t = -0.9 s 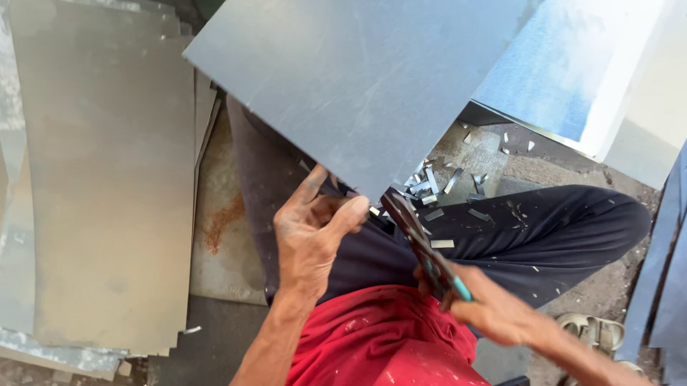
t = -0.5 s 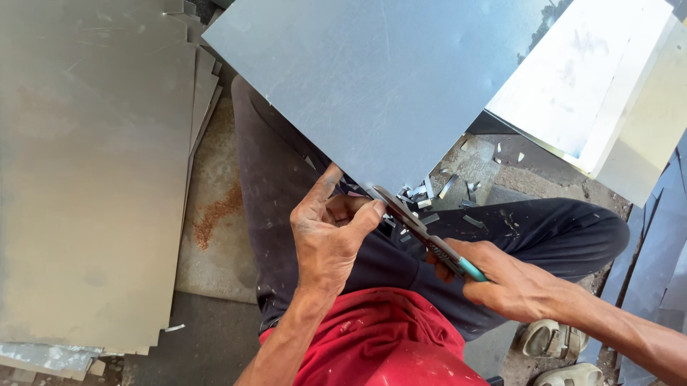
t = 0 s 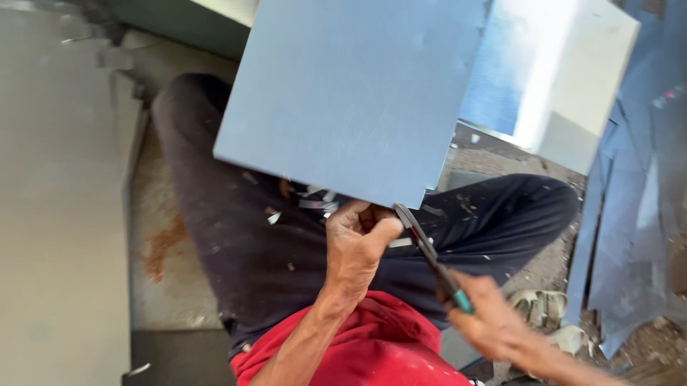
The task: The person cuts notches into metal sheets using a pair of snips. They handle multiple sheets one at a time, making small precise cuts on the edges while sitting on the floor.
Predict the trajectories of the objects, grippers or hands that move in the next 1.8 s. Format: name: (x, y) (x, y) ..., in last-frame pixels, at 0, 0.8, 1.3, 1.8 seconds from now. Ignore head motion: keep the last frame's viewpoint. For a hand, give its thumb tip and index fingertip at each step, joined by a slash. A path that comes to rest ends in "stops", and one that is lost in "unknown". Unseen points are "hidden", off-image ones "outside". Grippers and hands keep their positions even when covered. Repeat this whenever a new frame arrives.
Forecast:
metal snips with teal handle: (432, 258) (390, 262) (387, 257) (411, 281)
notched blue-grey metal sheet: (349, 86) (439, 90) (446, 96) (487, 25)
left hand: (402, 217)/(403, 208) (350, 209)/(349, 190) (354, 210)/(326, 189) (499, 168)/(496, 188)
right hand: (451, 310)/(444, 295) (419, 326)/(395, 301) (418, 305)/(414, 300) (411, 311)/(411, 307)

